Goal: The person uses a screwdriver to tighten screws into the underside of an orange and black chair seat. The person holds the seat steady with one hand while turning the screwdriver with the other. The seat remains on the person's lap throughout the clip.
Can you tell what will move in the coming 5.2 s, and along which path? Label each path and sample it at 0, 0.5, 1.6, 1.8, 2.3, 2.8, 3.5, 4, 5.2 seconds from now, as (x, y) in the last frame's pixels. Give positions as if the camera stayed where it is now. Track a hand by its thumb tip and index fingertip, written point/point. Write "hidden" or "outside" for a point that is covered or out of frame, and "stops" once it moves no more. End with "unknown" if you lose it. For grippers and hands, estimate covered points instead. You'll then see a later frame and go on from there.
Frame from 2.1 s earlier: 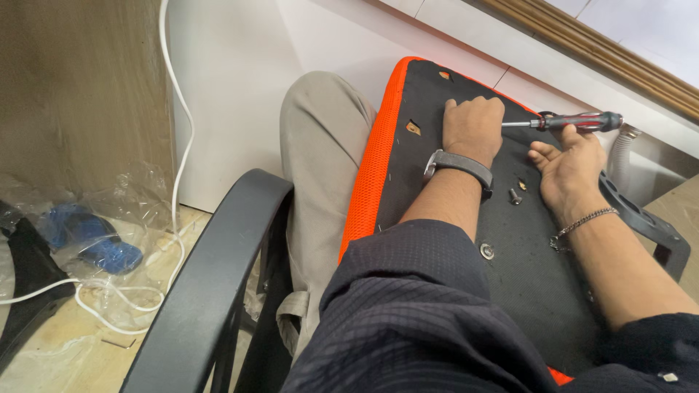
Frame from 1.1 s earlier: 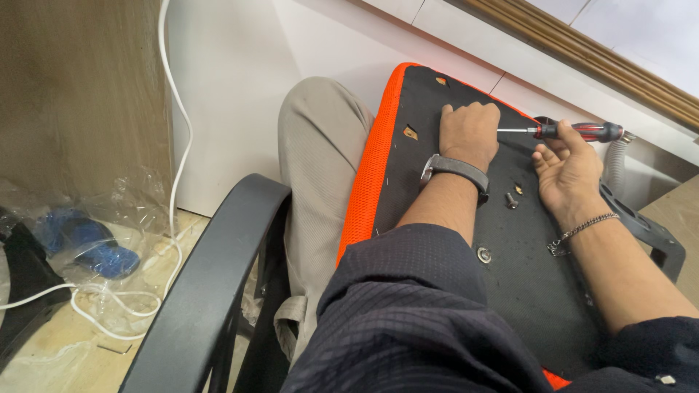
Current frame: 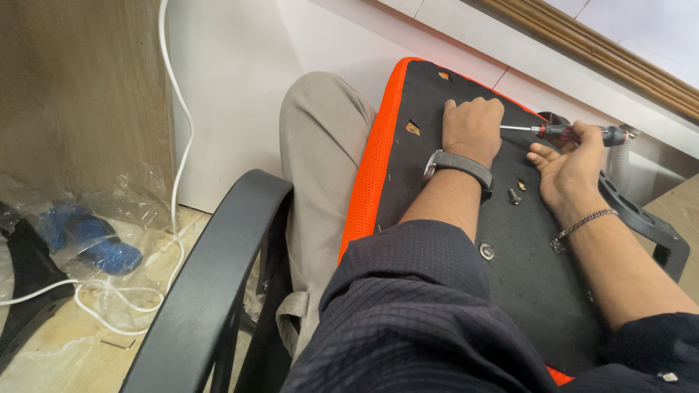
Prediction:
right hand: (581, 123)/(564, 129) (573, 134)/(565, 132) (577, 126)/(558, 130) (573, 136)/(561, 129) (582, 122)/(564, 129) (578, 118)/(568, 128) (579, 121)/(566, 130) (578, 134)/(565, 135) (571, 136)/(562, 134)

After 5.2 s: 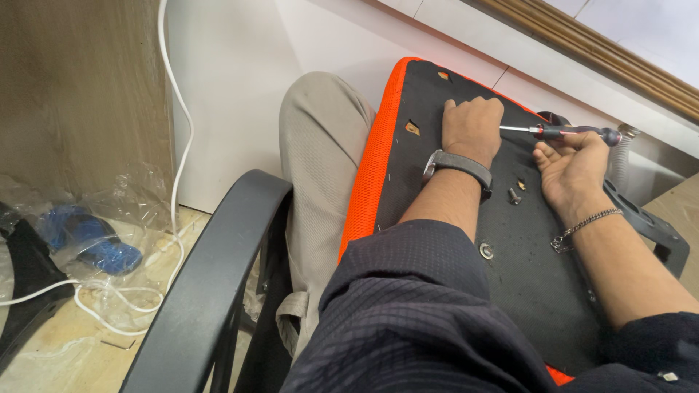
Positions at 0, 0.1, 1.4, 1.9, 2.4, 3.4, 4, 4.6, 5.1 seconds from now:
right hand: (571, 136)/(562, 134) (572, 128)/(562, 133) (573, 132)/(558, 133) (572, 133)/(556, 130) (578, 132)/(563, 133) (576, 133)/(562, 133) (579, 132)/(561, 132) (571, 118)/(574, 129) (576, 131)/(570, 132)

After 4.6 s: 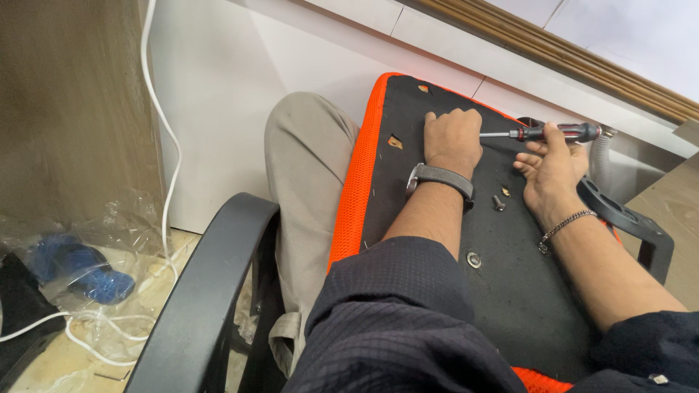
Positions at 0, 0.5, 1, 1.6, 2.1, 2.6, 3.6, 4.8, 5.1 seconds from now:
right hand: (551, 123)/(555, 132) (557, 135)/(551, 135) (553, 138)/(547, 140) (555, 137)/(543, 139) (559, 134)/(551, 140) (559, 135)/(544, 137) (553, 138)/(535, 141) stops

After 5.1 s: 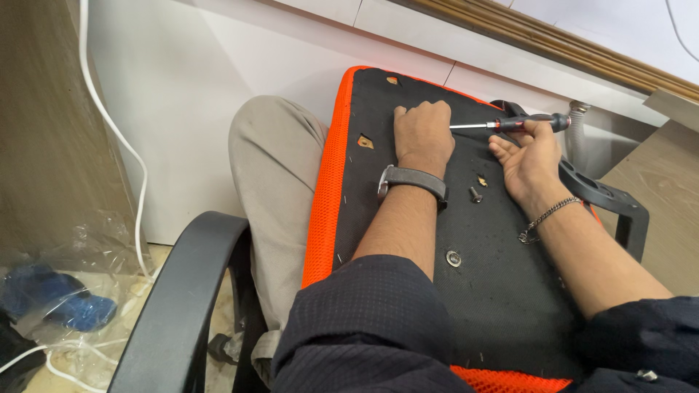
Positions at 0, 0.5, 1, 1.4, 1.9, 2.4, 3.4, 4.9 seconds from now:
red and black screwdriver: (512, 124) (519, 128) (524, 119) (536, 103) (526, 111) (526, 110) (545, 114) (561, 143)
dark metal screw: (475, 194) (475, 194) (475, 194) (475, 194) (475, 194) (475, 194) (475, 194) (490, 179)
left hand: (442, 136)/(442, 135) (447, 135)/(446, 131) (444, 123)/(448, 129) (446, 122)/(450, 126) (453, 129)/(455, 130) (451, 129)/(454, 130) (452, 125)/(456, 122) (454, 119)/(451, 118)
right hand: (531, 121)/(518, 124) (541, 114)/(531, 125) (538, 115)/(535, 120) (548, 90)/(549, 98) (533, 101)/(522, 104) (529, 102)/(527, 104) (592, 109)/(577, 116) (624, 117)/(593, 120)

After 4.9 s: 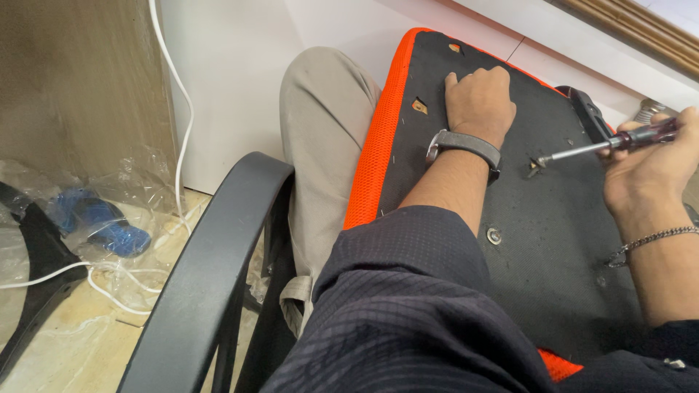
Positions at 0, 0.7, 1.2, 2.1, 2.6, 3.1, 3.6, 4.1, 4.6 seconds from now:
red and black screwdriver: (617, 142) (595, 136) (603, 141) (574, 117) (605, 93) (604, 60) (593, 52) (572, 49) (581, 64)
dark metal screw: (534, 170) (514, 146) (514, 146) (505, 103) (505, 94) (499, 96) (499, 92) (490, 94) hidden
left hand: (504, 103)/(501, 103) (501, 96)/(497, 92) (497, 93)/(496, 93) (494, 108)/(500, 110) (496, 94)/(496, 94) (486, 102)/(490, 101) (488, 97)/(491, 89) (490, 102)/(485, 101) (487, 99)/(482, 99)
right hand: (697, 119)/(658, 120) (663, 112)/(621, 120) (670, 126)/(621, 125) (635, 114)/(592, 114) (670, 78)/(666, 90) (640, 37)/(666, 32) (627, 24)/(654, 17) (595, 5)/(611, 10) (597, 54)/(596, 48)

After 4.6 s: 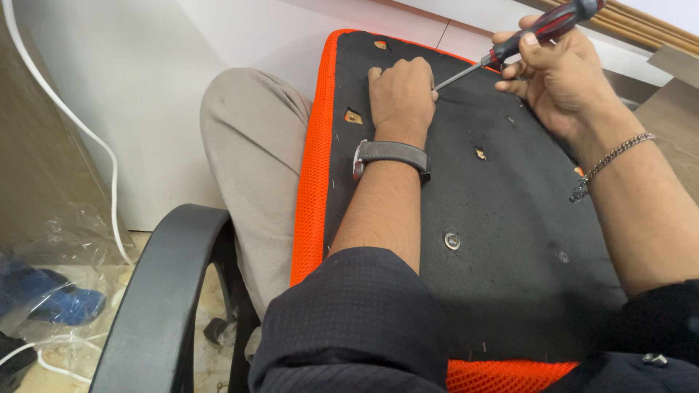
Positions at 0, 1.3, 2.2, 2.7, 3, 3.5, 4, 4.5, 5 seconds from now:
red and black screwdriver: (516, 45) (517, 52) (515, 48) (514, 53) (516, 52) (512, 62) (511, 82) (519, 66) (518, 55)
left hand: (430, 92)/(426, 93) (444, 88)/(433, 88) (442, 89)/(430, 93) (440, 91)/(430, 93) (438, 93)/(430, 95) (433, 97)/(428, 97) (425, 103)/(430, 96) stops
right hand: (529, 34)/(527, 26) (524, 36)/(525, 41) (509, 29)/(512, 35) (514, 37)/(514, 37) (513, 32)/(515, 46) (513, 46)/(515, 57) (522, 67)/(511, 77) (530, 47)/(540, 54) (522, 29)/(530, 46)

